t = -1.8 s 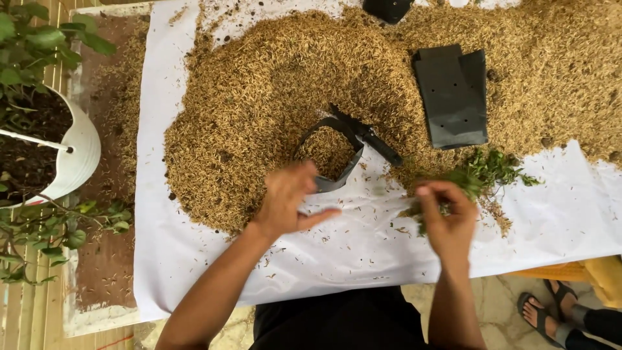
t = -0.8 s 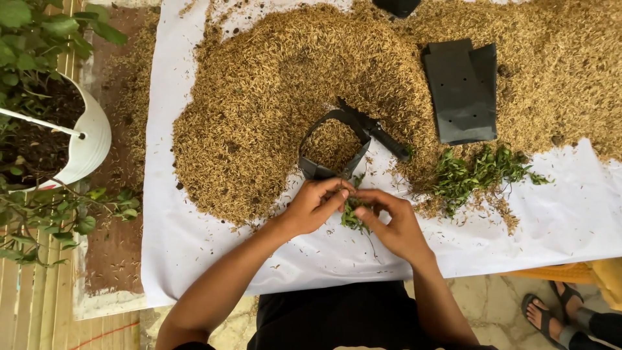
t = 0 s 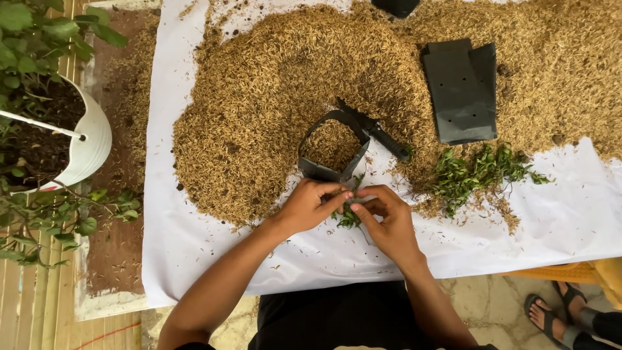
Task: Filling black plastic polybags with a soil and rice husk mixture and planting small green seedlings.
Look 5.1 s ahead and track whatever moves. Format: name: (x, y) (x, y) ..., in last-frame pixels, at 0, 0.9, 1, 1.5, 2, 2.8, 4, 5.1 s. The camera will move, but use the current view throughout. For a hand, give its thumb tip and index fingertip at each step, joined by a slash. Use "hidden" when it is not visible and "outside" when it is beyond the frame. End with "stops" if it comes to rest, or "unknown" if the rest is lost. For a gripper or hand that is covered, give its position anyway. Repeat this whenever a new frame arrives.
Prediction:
small green seedling: (348, 217) (350, 231) (353, 231) (350, 229) (351, 214) (344, 210) (333, 222) (334, 142)
left hand: (348, 196)/(351, 200) (350, 200)/(348, 221) (351, 203)/(350, 220) (350, 202)/(350, 213) (340, 192)/(347, 194) (328, 181)/(339, 181) (338, 194)/(327, 218) (323, 141)/(328, 127)
right hand: (354, 207)/(356, 194) (384, 175)/(381, 172) (363, 173)/(367, 172) (476, 171)/(483, 168) (361, 238)/(365, 216) (439, 187)/(439, 181) (348, 193)/(346, 182) (332, 143)/(330, 134)

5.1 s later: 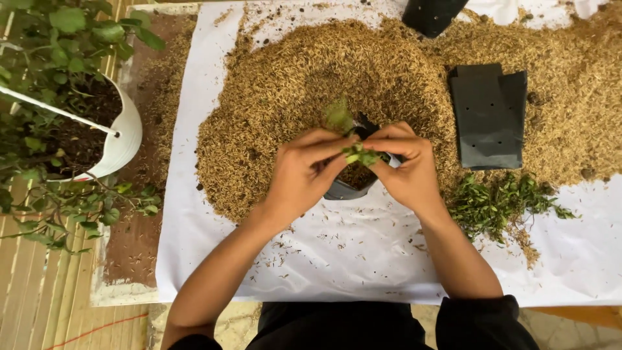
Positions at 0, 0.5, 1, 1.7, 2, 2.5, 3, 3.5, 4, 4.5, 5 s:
open black polybag: (350, 178) (350, 178) (350, 178) (350, 178) (350, 178) (361, 164) (359, 161) (362, 159) (340, 164) (336, 166) (338, 161)
small green seedling: (361, 155) (357, 137) (355, 133) (362, 145) (362, 147) (367, 157) (370, 157) (367, 152) (365, 151) (369, 161) (366, 162)
small green sprig: hidden hidden hidden (353, 186) (348, 178) (414, 123) (533, 157) hidden hidden hidden hidden
left hand: (350, 153)/(356, 140) (349, 151)/(348, 147) (350, 157)/(346, 152) (345, 157)/(344, 155) (341, 157)/(344, 154) (346, 158)/(348, 156) (349, 161)/(351, 153) (348, 161)/(348, 159) (346, 167)/(336, 164) (339, 191)/(335, 171) (351, 201)/(338, 177)
right hand: (359, 155)/(358, 147) (355, 157)/(354, 154) (354, 158)/(353, 160) (369, 167)/(371, 161) (348, 173)/(356, 171) (382, 131)/(386, 127) (522, 180)/(533, 173) (411, 166)/(405, 157) (359, 158)/(361, 156) (355, 167)/(361, 157) (354, 168)/(358, 157)

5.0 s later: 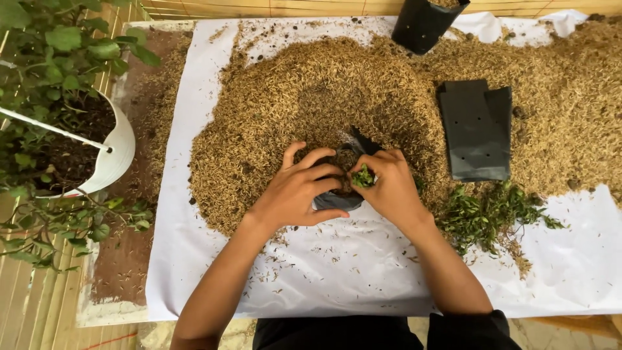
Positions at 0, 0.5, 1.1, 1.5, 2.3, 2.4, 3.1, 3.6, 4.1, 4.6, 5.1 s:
open black polybag: (341, 184) (340, 185) (352, 177) (353, 175) (354, 176) (355, 176) (348, 180) (339, 185) (337, 184) (337, 181) (348, 179)
small green seedling: (363, 177) (366, 175) (364, 181) (364, 181) (364, 181) (364, 181) (364, 181) (351, 179) (363, 180) (357, 176) (355, 182)
black garden trowel: (364, 142) (364, 142) (364, 142) (364, 142) (364, 142) (364, 142) (364, 142) (364, 142) (364, 142) (375, 151) (384, 158)
pile of green seedlings: (491, 214) (491, 214) (510, 205) (510, 211) (499, 212) (499, 212) (494, 212) (492, 225) stops
left hand: (350, 217)/(337, 192) (350, 210)/(346, 191) (350, 206)/(349, 186) (352, 206)/(349, 186) (353, 205)/(350, 185) (354, 205)/(351, 186) (347, 210)/(346, 187) (340, 208)/(338, 189) (335, 209)/(329, 188) (352, 214)/(338, 175) (343, 200)/(332, 191)
right hand: (352, 184)/(356, 173) (352, 180)/(348, 160) (444, 231)/(449, 211) (539, 236)/(536, 210) (424, 222)/(429, 221) (427, 218)/(429, 219) (473, 229)/(508, 206) (342, 186)/(338, 177) (358, 182)/(353, 174) (354, 183)/(348, 154) (395, 180)/(405, 164)

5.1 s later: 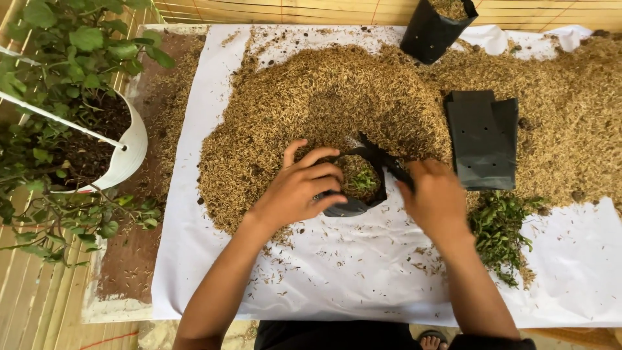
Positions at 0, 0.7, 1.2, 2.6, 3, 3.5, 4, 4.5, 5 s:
small green seedling: (363, 181) (363, 181) (363, 181) (363, 181) (363, 181) (357, 166) (362, 163) (364, 174) (364, 174)
black garden trowel: (388, 162) (387, 156) (372, 136) (436, 167) (437, 197) (432, 198) (372, 143) (382, 134) (389, 163)
left hand: (348, 203)/(337, 194) (339, 225)/(338, 144) (351, 216)/(344, 161) (353, 220)/(348, 176) (362, 230)/(348, 204) (361, 217)/(351, 183) (362, 217)/(351, 187) (354, 218)/(349, 196) (354, 213)/(341, 182)
right hand: (399, 184)/(408, 169) (407, 178)/(411, 164) (394, 149)/(386, 137) (470, 199)/(471, 175) (463, 225)/(466, 217) (451, 222)/(457, 213) (388, 157)/(388, 144) (403, 146)/(398, 134) (424, 170)/(418, 157)

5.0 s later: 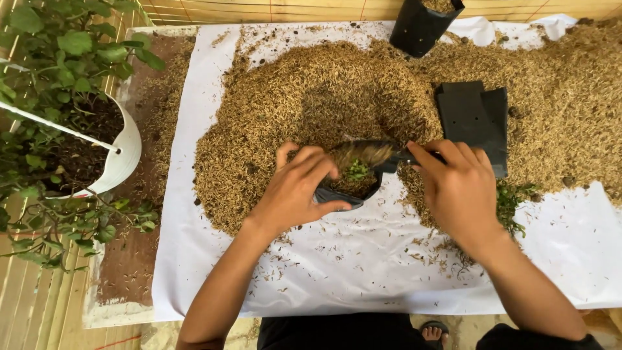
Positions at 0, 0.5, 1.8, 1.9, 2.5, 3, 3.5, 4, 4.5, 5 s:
small green seedling: (358, 172) (358, 172) (358, 172) (358, 172) (358, 172) (355, 155) (352, 167) stops
black garden trowel: (383, 156) (394, 168) (375, 142) (375, 142) (375, 142) (375, 142) (375, 142) (375, 142) (390, 162) (402, 170)
left hand: (350, 207)/(337, 177) (349, 208)/(340, 168) (348, 204)/(340, 171) (348, 207)/(341, 163) (339, 200)/(338, 182) (338, 199)/(337, 180) (343, 198)/(340, 186) (337, 203)/(333, 192) (340, 211)/(338, 186) (329, 214)/(319, 156)
right hand: (420, 163)/(413, 150) (407, 196)/(416, 184) (374, 182)/(356, 176) (373, 181)/(357, 179) (380, 198)/(367, 199) (353, 180)/(358, 166) (357, 179)/(359, 178) (369, 199)/(360, 195) (402, 173)/(407, 157) (420, 208)/(426, 194)

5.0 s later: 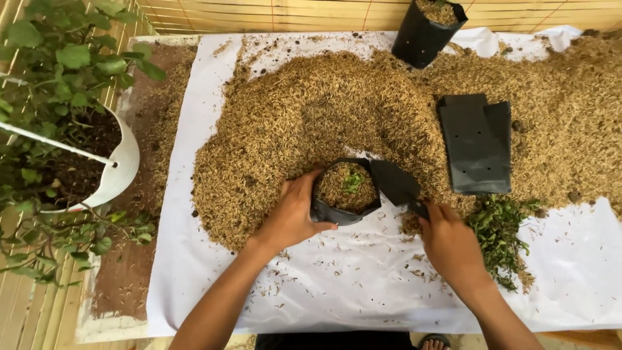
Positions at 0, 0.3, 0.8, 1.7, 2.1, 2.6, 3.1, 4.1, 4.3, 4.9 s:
black garden trowel: (402, 189) (393, 162) (364, 137) (407, 157) (376, 160) stops
left hand: (330, 230)/(320, 171) (333, 228)/(323, 175) (336, 228)/(324, 164) (352, 235)/(339, 171) (356, 227)/(345, 176) (352, 240)/(346, 205) (353, 220)/(340, 174) (350, 236)/(339, 199) (352, 241)/(346, 211) (343, 223)/(335, 200)
right hand: (423, 224)/(429, 209) (412, 193)/(416, 180) (391, 154)/(386, 143) (435, 184)/(436, 170) (399, 185)/(379, 167) (387, 224)/(360, 204) (374, 197)/(356, 183) (382, 210)/(362, 203) (374, 222)/(352, 213) (380, 212)/(361, 205)

